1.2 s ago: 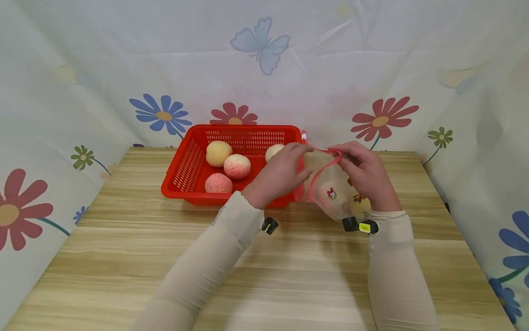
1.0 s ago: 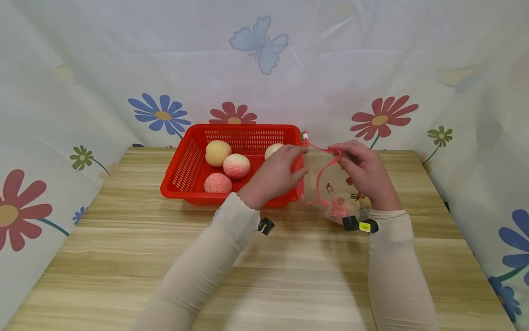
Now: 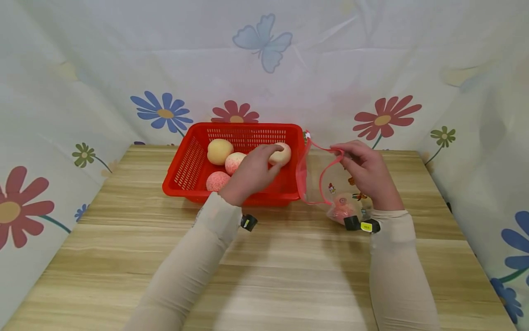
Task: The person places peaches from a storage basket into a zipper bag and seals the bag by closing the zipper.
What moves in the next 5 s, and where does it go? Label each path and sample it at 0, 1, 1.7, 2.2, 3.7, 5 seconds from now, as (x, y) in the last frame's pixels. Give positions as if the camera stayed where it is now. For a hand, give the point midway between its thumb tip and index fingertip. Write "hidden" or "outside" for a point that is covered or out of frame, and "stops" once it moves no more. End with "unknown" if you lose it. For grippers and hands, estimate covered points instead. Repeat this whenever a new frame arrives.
pink peach: (217, 182) (217, 182) hidden hidden (223, 181) (237, 173)
left hand: (279, 158) (259, 165) (243, 168) (231, 168) (228, 181) (239, 169)

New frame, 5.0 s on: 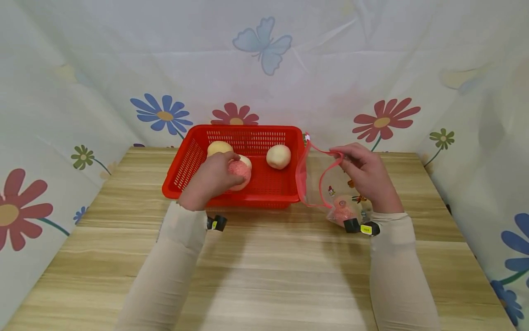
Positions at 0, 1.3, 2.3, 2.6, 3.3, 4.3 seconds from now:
pink peach: (237, 175) (267, 172) (291, 173) (300, 171) (328, 183) (328, 183)
left hand: (239, 171) (265, 170) (289, 172) (298, 171) (303, 164) (293, 164)

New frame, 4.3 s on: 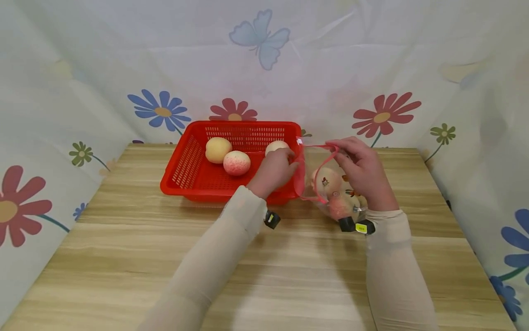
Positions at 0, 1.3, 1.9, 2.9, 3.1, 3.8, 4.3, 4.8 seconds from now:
clear zipper bag with pink trim: (331, 181) (349, 176) (336, 179) (329, 177) stops
pink peach: (341, 206) (352, 217) (342, 207) stops
pink peach: (326, 182) (340, 176) (351, 168) stops
left hand: (292, 161) (320, 137) (294, 150) (282, 154) (273, 151) (253, 140) (242, 134) (230, 132)
right hand: (324, 148) (383, 127) (340, 135) stops

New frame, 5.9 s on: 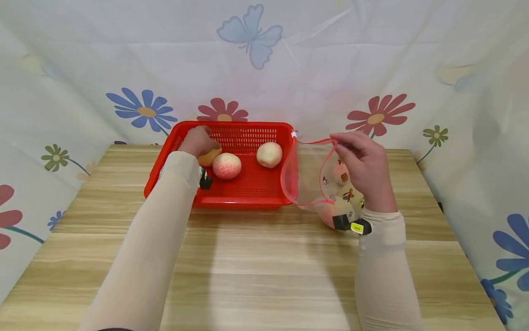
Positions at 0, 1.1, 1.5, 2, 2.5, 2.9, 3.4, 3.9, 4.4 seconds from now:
yellow peach: (208, 154) (205, 148) (206, 144) (213, 142) (224, 145) (237, 150) (254, 160) (275, 171) (295, 176)
left hand: (214, 143) (210, 141) (210, 135) (217, 135) (229, 137) (240, 144) (256, 155) (276, 167) (295, 173)

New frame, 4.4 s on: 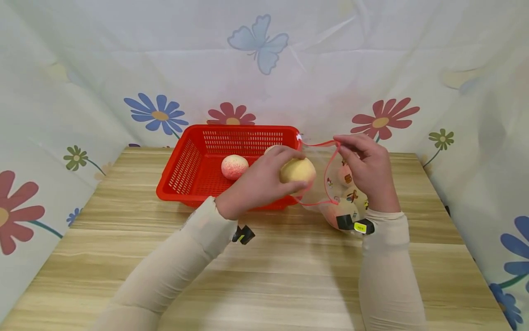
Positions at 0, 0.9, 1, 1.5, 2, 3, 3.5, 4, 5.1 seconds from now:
yellow peach: (298, 175) (309, 177) (311, 177) (331, 186) stops
left hand: (299, 173) (308, 169) (307, 167) (297, 163) (279, 155) (250, 135) (246, 134) (244, 147) (243, 165)

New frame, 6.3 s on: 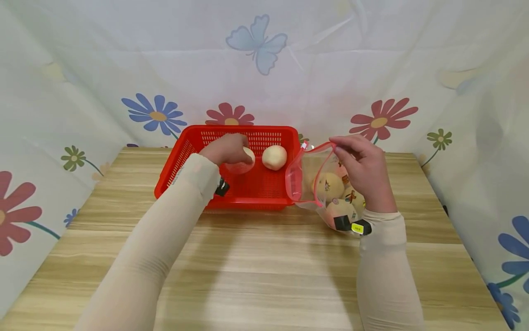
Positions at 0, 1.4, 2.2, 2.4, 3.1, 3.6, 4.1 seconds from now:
pink and cream peach: (241, 161) (278, 172) (315, 192) stops
left hand: (248, 158) (281, 169) (300, 165) (296, 163) (291, 154) (304, 154) (303, 147)
right hand: (326, 145) (326, 145) (327, 144) (326, 144) (327, 144) (330, 146) (321, 218)

